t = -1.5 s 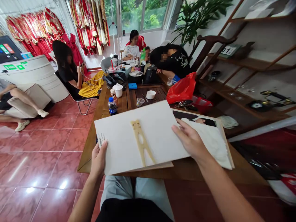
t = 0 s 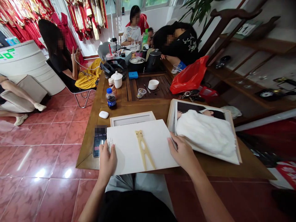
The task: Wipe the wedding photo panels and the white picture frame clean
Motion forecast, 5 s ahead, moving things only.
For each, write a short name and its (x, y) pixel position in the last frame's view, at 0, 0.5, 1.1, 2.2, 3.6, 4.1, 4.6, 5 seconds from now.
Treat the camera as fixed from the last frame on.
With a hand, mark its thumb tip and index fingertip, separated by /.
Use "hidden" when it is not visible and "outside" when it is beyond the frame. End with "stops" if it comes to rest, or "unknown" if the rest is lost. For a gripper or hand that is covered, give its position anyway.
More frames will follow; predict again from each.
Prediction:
white wiping cloth: (205, 133) (205, 133) (203, 127) (160, 140) (146, 128) (151, 150) (148, 139) (138, 134)
left hand: (113, 145)/(113, 145) (113, 145)/(108, 137) (133, 149)/(136, 137) (133, 150)/(135, 138) (130, 151)/(129, 138) (129, 150)/(129, 138) (123, 149)/(124, 138) (119, 148)/(122, 141)
right hand: (168, 139)/(165, 133) (175, 140)/(174, 132) (195, 132)/(201, 119) (157, 154)/(147, 136) (140, 143)/(130, 126) (150, 173)/(135, 152) (142, 157)/(134, 138) (132, 151)/(123, 135)

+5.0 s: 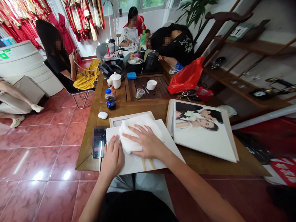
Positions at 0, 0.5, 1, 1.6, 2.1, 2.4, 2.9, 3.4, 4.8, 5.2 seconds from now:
white wiping cloth: (137, 134) (144, 156) (133, 133) (143, 156) (149, 129) (155, 151) (157, 131) (167, 147) (157, 137) (163, 138)
left hand: (119, 148)/(122, 142) (118, 148)/(118, 139) (122, 150)/(121, 137) (121, 148)/(123, 138) (123, 150)/(125, 140) stops
right hand: (132, 151)/(122, 135) (144, 185)/(125, 162) (124, 152)/(117, 136) (142, 184)/(125, 163) (140, 143)/(134, 128) (149, 171)/(139, 149) (148, 145)/(143, 129) (158, 162)/(150, 144) (149, 151)/(142, 136) (153, 151)/(148, 136)

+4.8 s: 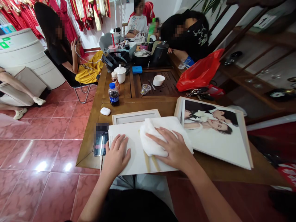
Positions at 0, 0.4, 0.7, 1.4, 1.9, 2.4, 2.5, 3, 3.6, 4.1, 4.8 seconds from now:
white wiping cloth: (163, 137) (170, 139) (179, 156) (174, 137) (175, 141) (152, 132) (154, 138) (163, 152) (151, 143) (149, 142) (150, 155)
left hand: (127, 150)/(128, 139) (127, 149)/(127, 139) (127, 150)/(128, 139) (127, 150)/(128, 139) (127, 149)/(128, 139) (127, 149)/(128, 138) (127, 150)/(128, 138) (127, 150)/(129, 139) (120, 148)/(125, 137) (120, 147)/(122, 135) (120, 147)/(122, 135)
right hand: (153, 152)/(147, 135) (158, 152)/(153, 136) (166, 170)/(160, 151) (161, 148)/(158, 133) (167, 152)/(160, 136) (142, 146)/(136, 132) (144, 154)/(137, 138) (151, 172)/(144, 151) (142, 162)/(133, 145) (139, 159)/(130, 142) (146, 181)/(131, 161)

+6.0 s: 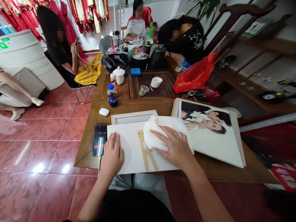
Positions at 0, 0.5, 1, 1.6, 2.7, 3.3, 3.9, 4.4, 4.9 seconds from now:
white wiping cloth: (166, 134) (178, 156) (164, 128) (172, 147) (158, 157) (145, 138) (156, 161) (156, 155) (156, 149)
left hand: (118, 146)/(121, 134) (119, 146)/(121, 134) (119, 146)/(121, 135) (119, 147)/(122, 135) (119, 147)/(121, 135) (118, 146)/(121, 135) (119, 148)/(121, 135) (119, 143)/(121, 132) (119, 140)/(121, 130)
right hand: (157, 144)/(151, 131) (166, 168)/(158, 152) (152, 137)/(148, 125) (162, 156)/(155, 142) (146, 178)/(137, 159) (135, 154)/(127, 140) (149, 184)/(138, 166) (156, 173)/(138, 160) (155, 166)/(139, 151)

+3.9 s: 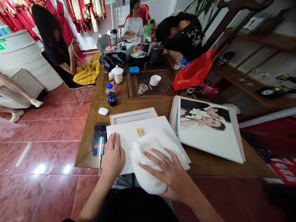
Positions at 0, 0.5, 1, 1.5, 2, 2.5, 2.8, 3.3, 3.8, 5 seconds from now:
white wiping cloth: (156, 159) (156, 153) (156, 148) (143, 124) (145, 142) (146, 133) (128, 124) (132, 122) (156, 117) (151, 120)
left hand: (119, 147)/(121, 134) (119, 143)/(120, 132) (119, 140)/(121, 129) stops
right hand: (150, 182)/(139, 165) (156, 171)/(138, 159) (155, 164)/(139, 150) (137, 137)/(130, 124) (143, 163)/(129, 151) (145, 148)/(136, 134) (125, 139)/(116, 127) (128, 135)/(121, 124) (149, 127)/(144, 117) (143, 131)/(137, 120)

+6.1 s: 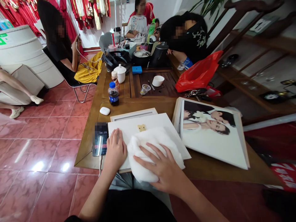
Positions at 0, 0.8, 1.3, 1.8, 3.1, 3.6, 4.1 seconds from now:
white wiping cloth: (154, 152) (146, 123) (153, 132) (165, 153) (175, 142) (169, 120) (189, 151)
right hand: (147, 175)/(133, 157) (136, 134)/(132, 123) (143, 145)/(137, 132) (156, 171)/(147, 154) (164, 153)/(157, 139) (158, 126)/(156, 116) (177, 160)/(170, 144)

